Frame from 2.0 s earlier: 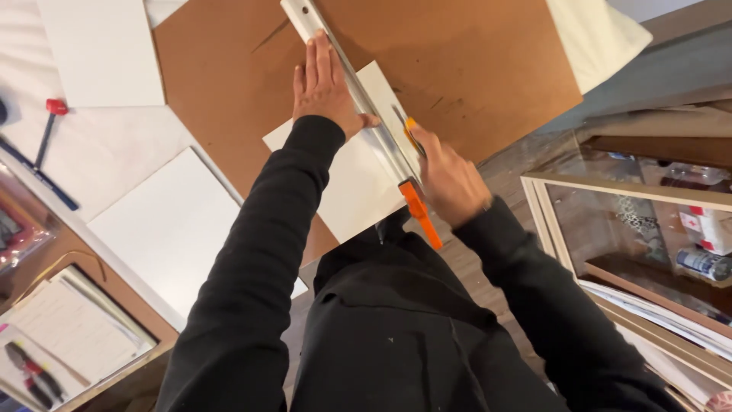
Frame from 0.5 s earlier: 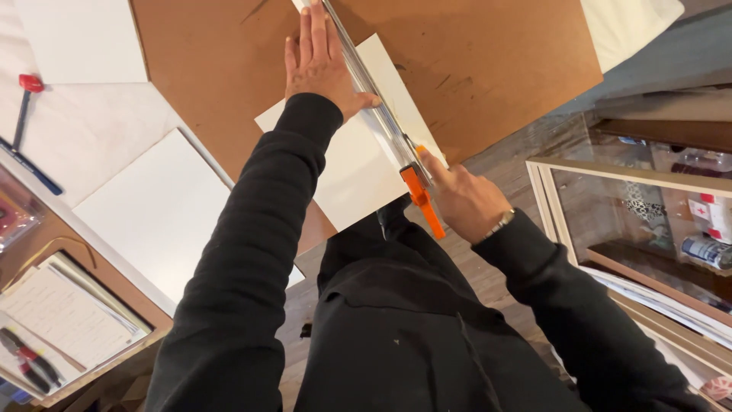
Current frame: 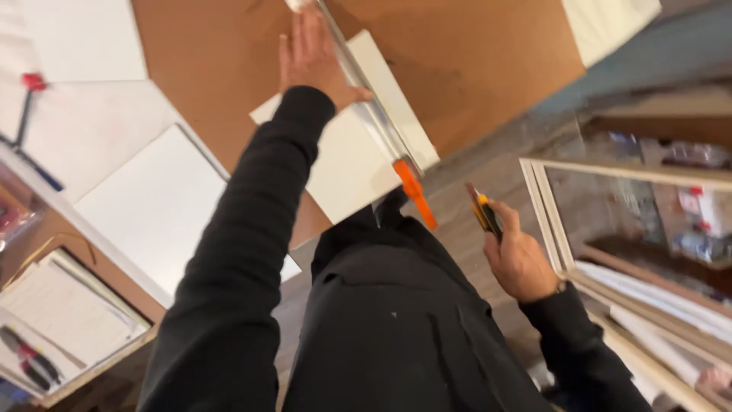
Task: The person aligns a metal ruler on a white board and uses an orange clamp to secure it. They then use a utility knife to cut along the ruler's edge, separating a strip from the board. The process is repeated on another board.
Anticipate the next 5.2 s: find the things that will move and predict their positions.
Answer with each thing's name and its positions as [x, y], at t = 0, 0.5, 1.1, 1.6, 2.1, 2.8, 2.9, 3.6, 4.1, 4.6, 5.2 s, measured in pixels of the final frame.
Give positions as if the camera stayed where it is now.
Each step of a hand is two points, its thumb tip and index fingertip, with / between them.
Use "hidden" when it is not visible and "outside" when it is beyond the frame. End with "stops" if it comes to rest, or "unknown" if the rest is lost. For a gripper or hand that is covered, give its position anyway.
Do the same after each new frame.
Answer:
metal ruler: [357, 82] [357, 82] [357, 82] [357, 82] [357, 82] [357, 82] [357, 82] [361, 90] [361, 59] stops
orange spring clamp: [414, 191] [414, 191] [414, 191] [424, 181] [496, 193] [470, 19] stops
yellow and black utility knife: [485, 213] [475, 243] [320, 228] [283, 223] [261, 264] stops
small white board: [347, 137] [347, 137] [347, 137] [347, 137] [347, 137] [347, 137] [347, 137] [347, 137] [343, 175] [327, 214] [349, 186]
left hand: [370, 106]/[318, 22] [400, 164]/[380, 135] [336, 224]/[326, 225] [297, 219]/[275, 213] [332, 202]/[317, 184] [381, 206]/[350, 188] [406, 193]/[360, 171] [359, 193]/[320, 184] [310, 215]/[292, 212] [298, 241]/[311, 237] [289, 223]/[298, 219]
right hand: [489, 243]/[492, 210] [481, 250]/[473, 227] [453, 235]/[455, 203] [422, 207]/[429, 190] [496, 217]/[504, 202] [429, 97]/[415, 57] [414, 139]/[394, 105] [454, 127]/[439, 97] [408, 151]/[408, 129] [392, 123]/[373, 135] [419, 115]/[396, 123]

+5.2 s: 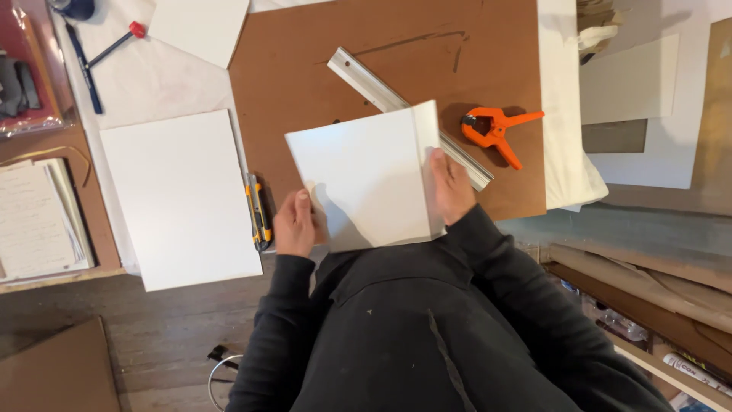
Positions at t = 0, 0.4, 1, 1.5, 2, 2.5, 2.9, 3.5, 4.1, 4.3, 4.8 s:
yellow and black utility knife: [258, 213] [260, 190] [321, 170] [408, 138] [581, 133] [605, 120] [605, 119] [688, 169] [680, 126] [665, 117] [651, 114]
small white board: [367, 179] [582, 167] [582, 131] [596, 117] [615, 113] [600, 117] [595, 109] [599, 124] [601, 117] [600, 118] [599, 111]
left hand: [303, 192]/[309, 195] [275, 205]/[251, 182] [325, 178]/[312, 165] [412, 152]/[406, 143] [582, 132]/[575, 127] [605, 112]/[598, 115] [602, 115]/[593, 117] [626, 76]/[629, 56] [626, 81]/[622, 78] [626, 84]/[620, 81] [636, 95]/[619, 85]
right hand: [439, 151]/[418, 155] [666, 178]/[649, 198] [632, 113]/[617, 128] [635, 101]/[621, 121] [643, 102]/[634, 130] [631, 103]/[613, 126] [638, 105]/[643, 107] [655, 169]/[666, 169] [675, 145]/[694, 118] [664, 138]/[677, 111] [653, 136]/[664, 108]

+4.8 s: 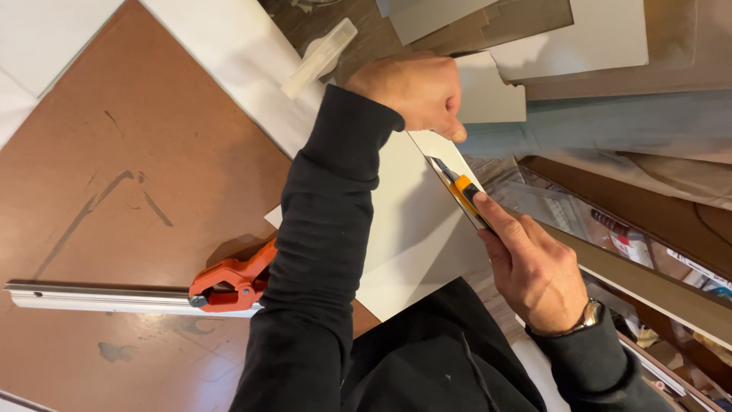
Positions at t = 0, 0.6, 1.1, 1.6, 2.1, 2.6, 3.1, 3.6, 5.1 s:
yellow and black utility knife: [469, 198] [461, 198] [494, 257] [524, 253] [550, 249] [468, 263] [387, 362] [368, 360] [315, 411]
small white board: [391, 215] [386, 214] [383, 220] [402, 237] [389, 238] [378, 247] [334, 311] [283, 343] [266, 351]
left hand: [453, 135]/[421, 124] [468, 131]/[444, 92] [453, 94]/[454, 69] [461, 98]/[461, 89] [456, 95]/[437, 87] [383, 371]/[372, 360] [348, 342]/[355, 325] [289, 363]/[253, 346] [251, 348]/[264, 338]
right hand: [483, 236]/[480, 193] [485, 246]/[471, 196] [525, 314]/[487, 244] [585, 365]/[582, 332] [503, 267]/[508, 238] [440, 266]/[449, 250] [376, 364]/[375, 336] [363, 351]/[360, 323] [344, 386]/[335, 367]

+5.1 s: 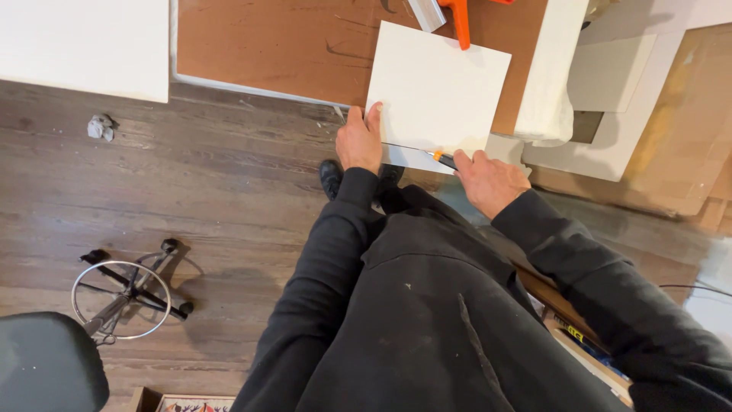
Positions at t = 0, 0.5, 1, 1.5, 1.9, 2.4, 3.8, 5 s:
yellow and black utility knife: [447, 160] [499, 172] [561, 219] [497, 184] [498, 173] [509, 105] [498, 83] [498, 83]
small white board: [437, 97] [441, 100] [411, 67] [398, 81] [377, 87] [377, 87] [364, 40] outside
narrow board strip, white with brown back: hidden hidden [418, 160] [397, 163] [310, 233] [315, 255] [232, 23] [232, 23]
left hand: [378, 105]/[366, 119] [383, 107]/[369, 125] [352, 101]/[341, 116] [327, 107]/[323, 123] [281, 254]/[286, 254] [311, 279]/[321, 291] [191, 3]/[223, 4] [207, 37]/[216, 16]
right hand: [456, 175]/[461, 156] [520, 185]/[520, 177] [552, 237]/[572, 237] [490, 198]/[507, 194] [492, 190]/[508, 195] [497, 124]/[502, 131] [394, 119]/[390, 111] outside

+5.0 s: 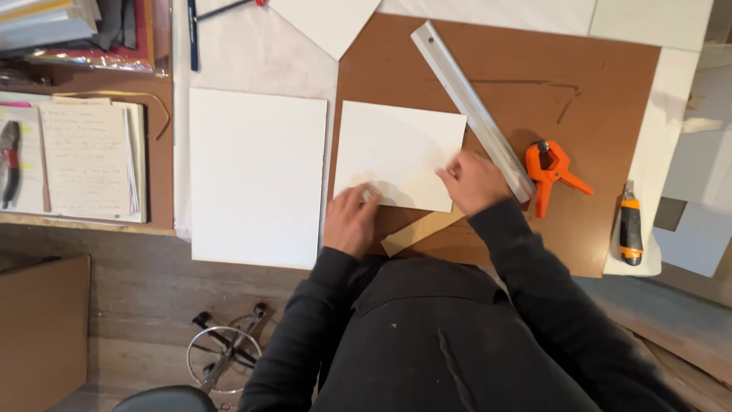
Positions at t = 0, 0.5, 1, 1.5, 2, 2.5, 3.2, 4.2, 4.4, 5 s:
small white board: [399, 156] [388, 155] [388, 155] [388, 155] [388, 155] [388, 155] [403, 163] [418, 159] [423, 170] [349, 162]
large white board with brown back: [257, 177] [257, 177] [257, 177] [257, 177] [257, 177] [257, 177] [257, 177] [257, 177] [278, 196] [222, 170]
left hand: [367, 208]/[375, 193] [376, 217]/[380, 198] [378, 221]/[379, 200] [376, 221]/[378, 199] [375, 220]/[376, 199] [364, 212]/[362, 193] [366, 211]/[358, 182] [251, 275]/[256, 278] [262, 272]/[263, 263] [205, 283]/[200, 272]
right hand: [438, 173]/[454, 175] [389, 124]/[398, 125] [386, 123]/[395, 123] [387, 121]/[396, 124] [383, 124]/[392, 130] [389, 183]/[364, 159] [403, 221]/[403, 176] [480, 181]/[476, 179] [474, 193]/[466, 184] [348, 186]/[350, 175]

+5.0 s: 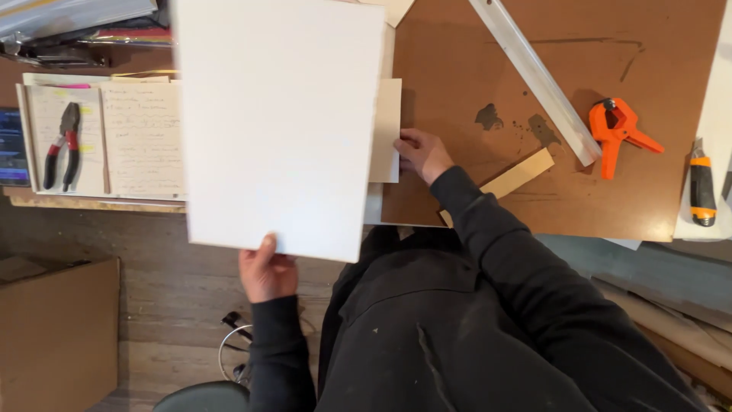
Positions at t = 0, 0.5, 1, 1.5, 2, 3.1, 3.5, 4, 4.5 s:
metal ruler: [533, 76] [533, 76] [533, 76] [533, 76] [533, 76] [533, 76] [536, 53] [565, 46] [565, 46]
small white board: [385, 130] [329, 114] stops
narrow board strip, white with brown back: [503, 183] [503, 183] [503, 183] [503, 183] [503, 183] [592, 178] [601, 131] [476, 248] [657, 187]
large white board with brown back: [278, 126] [428, 96] [508, 117] [495, 111] [503, 128] [371, 122] [355, 124] [349, 122] [445, 149]
left hand: [271, 237]/[264, 227] [305, 172]/[331, 154] [410, 120]/[412, 121] [421, 121]/[422, 104] [421, 126]/[429, 114] [399, 194]/[392, 173] [392, 198]/[382, 176] [402, 196]/[389, 173] [465, 212]/[462, 198]
right hand: [400, 143]/[399, 133] [517, 126]/[503, 111] [618, 129]/[609, 125] [614, 120]/[622, 87] [639, 123]/[634, 118] [611, 198]/[613, 193] [621, 157]/[626, 153] [521, 241]/[509, 240] [703, 173]/[686, 164]

